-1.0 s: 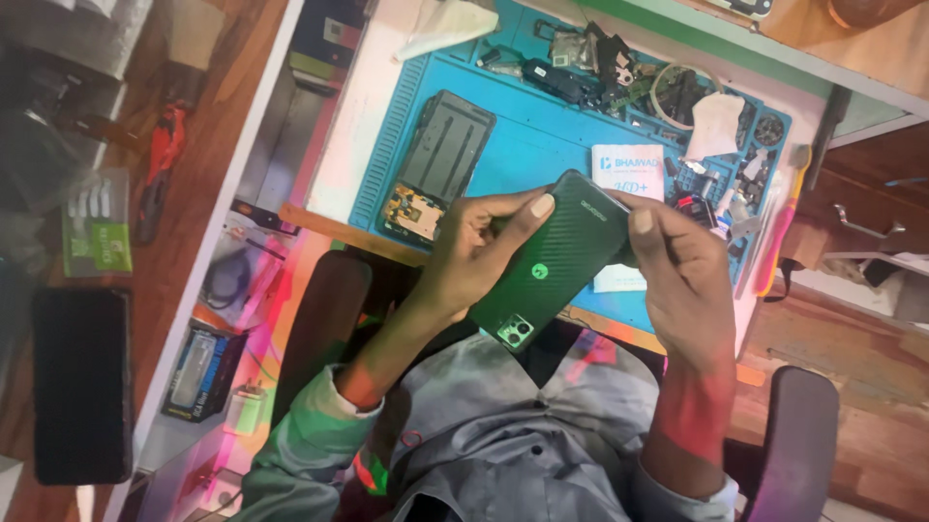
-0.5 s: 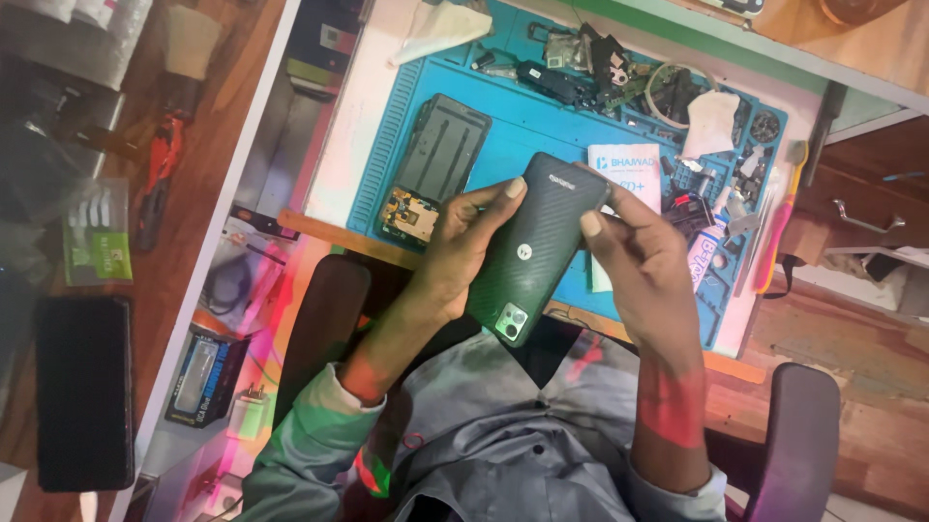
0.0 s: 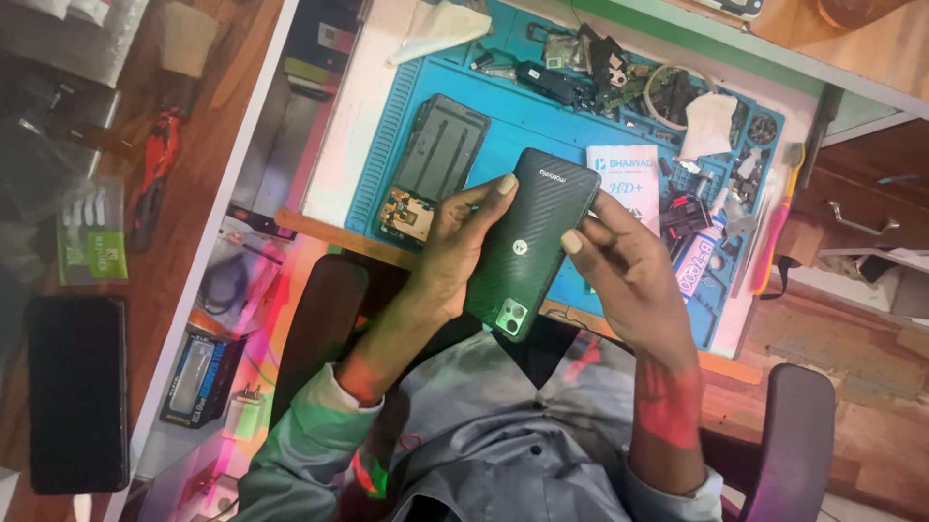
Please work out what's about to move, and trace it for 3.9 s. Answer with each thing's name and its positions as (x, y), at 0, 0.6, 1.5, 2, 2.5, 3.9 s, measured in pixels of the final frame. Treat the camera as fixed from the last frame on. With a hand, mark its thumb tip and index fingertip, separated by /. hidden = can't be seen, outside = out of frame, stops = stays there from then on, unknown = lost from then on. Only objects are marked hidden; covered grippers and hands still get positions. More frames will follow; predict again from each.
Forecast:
black Motorola smartphone: (531, 244) (530, 235) (543, 240) (535, 241) (478, 248) (533, 247)
left hand: (507, 185)/(537, 187) (500, 181)/(532, 175) (514, 194)/(535, 198) (504, 189)/(533, 191) (444, 184)/(478, 184) (505, 199)/(570, 240)
right hand: (568, 239)/(564, 183) (556, 247)/(552, 193) (590, 205)/(559, 209) (574, 206)/(554, 189) (563, 256)/(553, 194) (573, 195)/(582, 160)

